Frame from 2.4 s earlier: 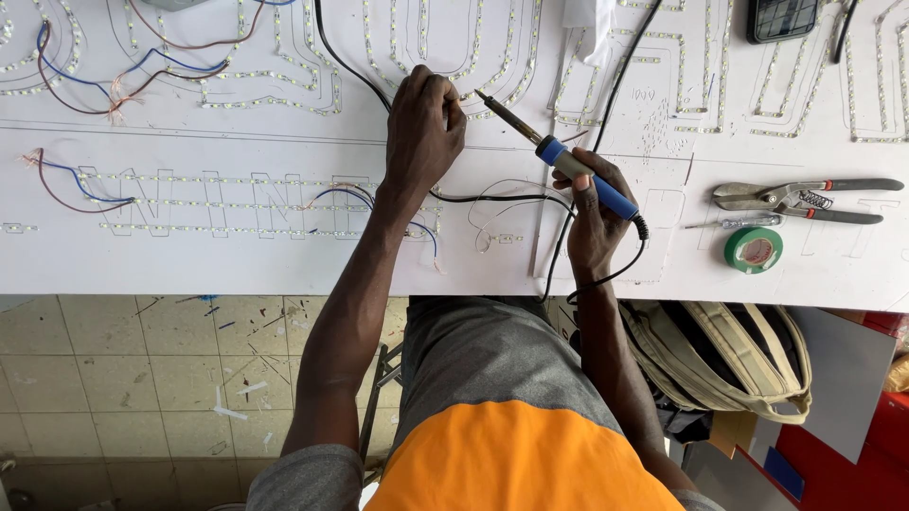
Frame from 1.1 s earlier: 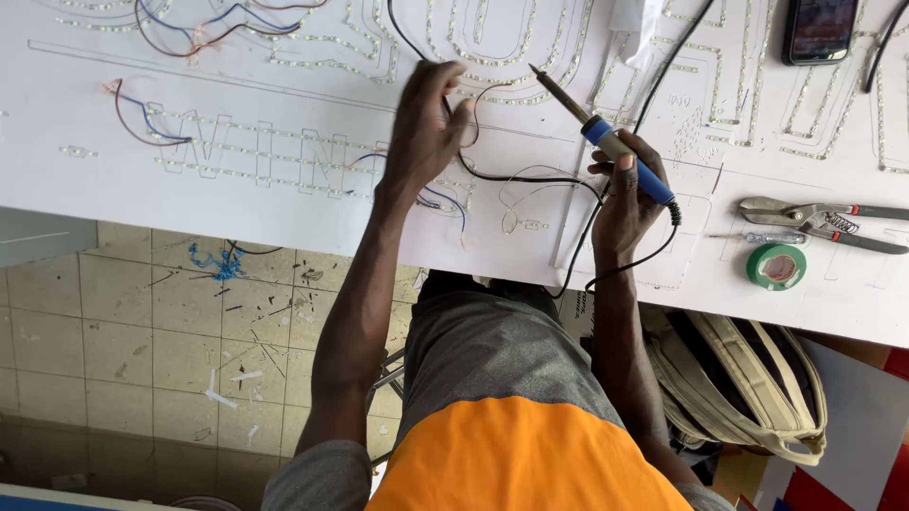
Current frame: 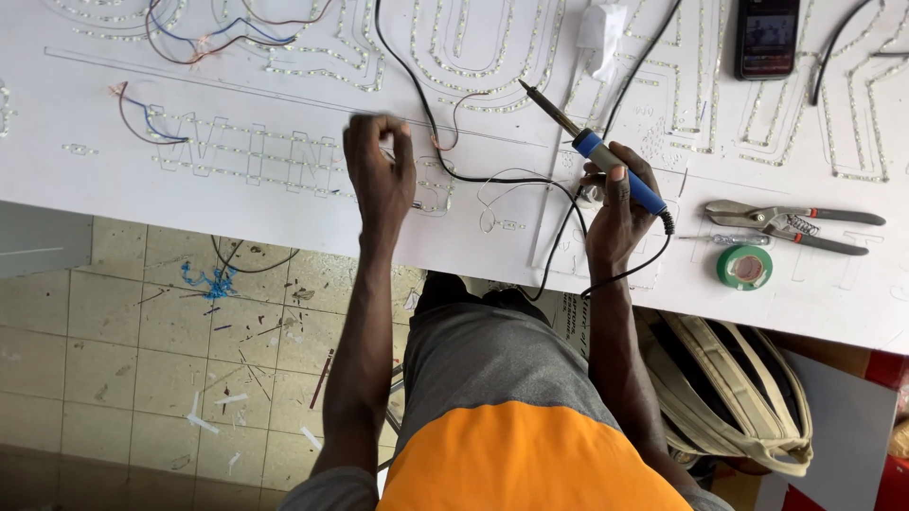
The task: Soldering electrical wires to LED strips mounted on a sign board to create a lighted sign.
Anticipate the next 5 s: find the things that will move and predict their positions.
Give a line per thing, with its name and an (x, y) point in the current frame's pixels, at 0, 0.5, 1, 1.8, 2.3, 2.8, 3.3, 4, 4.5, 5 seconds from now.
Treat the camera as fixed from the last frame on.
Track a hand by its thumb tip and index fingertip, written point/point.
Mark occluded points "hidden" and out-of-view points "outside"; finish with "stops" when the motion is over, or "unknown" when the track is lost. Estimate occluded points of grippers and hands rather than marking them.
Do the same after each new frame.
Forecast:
blue-handled soldering iron: (594, 148) (567, 134) (554, 130) (552, 130) (559, 129) (561, 129) (746, 66) (647, 120) (613, 130) (653, 164)
short blue wire: (389, 153) (476, 92) (480, 91) (479, 91) (481, 93) hidden hidden hidden (471, 95) (456, 114)
thin silver solder wire: (494, 179) (494, 179) (494, 179) (494, 179) (494, 179) (494, 179) (494, 179) (494, 179) (494, 179) (523, 163)
left hand: (401, 129)/(401, 134) (465, 89)/(474, 93) (469, 91)/(475, 94) (468, 91)/(474, 95) (467, 93)/(478, 95) (466, 96)/(477, 97) (468, 98)/(475, 100) (474, 104)/(477, 103) (475, 104)/(481, 78) (508, 179)/(514, 172)
right hand: (620, 168)/(614, 149) (582, 151)/(580, 135) (566, 142)/(565, 130) (566, 143)/(564, 132) (573, 141)/(571, 129) (579, 141)/(576, 129) (745, 94)/(717, 92) (677, 139)/(669, 127) (640, 152)/(634, 137) (672, 192)/(674, 175)

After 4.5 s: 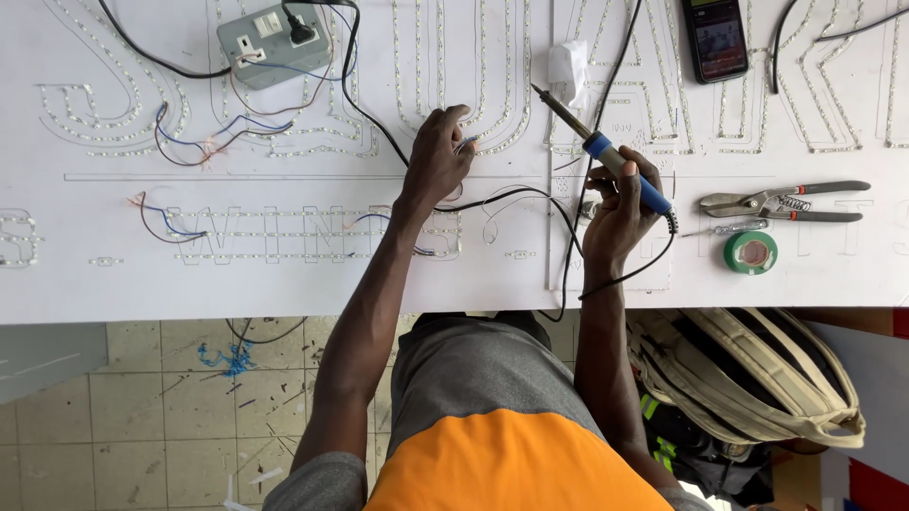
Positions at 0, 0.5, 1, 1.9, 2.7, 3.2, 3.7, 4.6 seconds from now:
blue-handled soldering iron: (602, 149) (646, 173) (771, 200) (825, 192) (905, 145) (829, 178) (869, 204) (821, 235)
short blue wire: (462, 139) (451, 159) stops
thin silver solder wire: (497, 202) (523, 192) (598, 190) (737, 251) (674, 193) (751, 223) (725, 222) hidden
left hand: (467, 146)/(468, 123) (512, 209)/(516, 202) (576, 175)/(581, 175) (704, 255)/(713, 254) (630, 197)/(647, 193) (733, 222)/(725, 231) (693, 208)/(687, 220) (713, 229)/(727, 220)
right hand: (632, 164)/(623, 152) (670, 195)/(667, 179) (761, 236)/(765, 211) (768, 226)/(803, 220) (821, 181)/(889, 176) (769, 206)/(812, 201) (808, 234)/(863, 233) (748, 271)/(786, 241)

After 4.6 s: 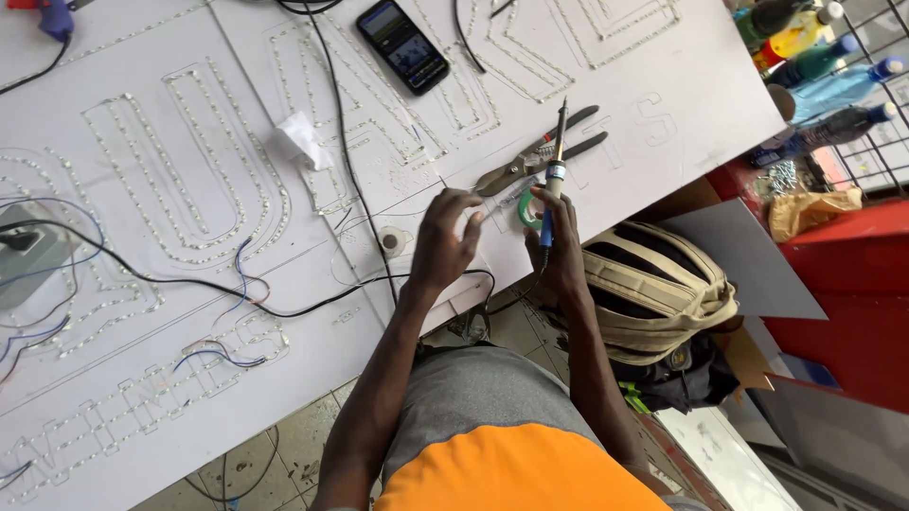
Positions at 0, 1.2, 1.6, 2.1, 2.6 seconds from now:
blue-handled soldering iron: (555, 176) (450, 175) (566, 161) (515, 184) (529, 184)
green tape roll: (530, 209) (434, 216) stops
clear tester screwdriver: (503, 206) (503, 206) (521, 191) (404, 183) (408, 180)
left hand: (476, 213)/(481, 201) (411, 216)/(412, 200) (517, 205)/(515, 183) (412, 196)/(401, 181) (415, 196)/(402, 176)
right hand: (526, 232)/(534, 194) (435, 236)/(434, 200) (542, 218)/(535, 173) (524, 228)/(504, 211) (534, 224)/(522, 209)

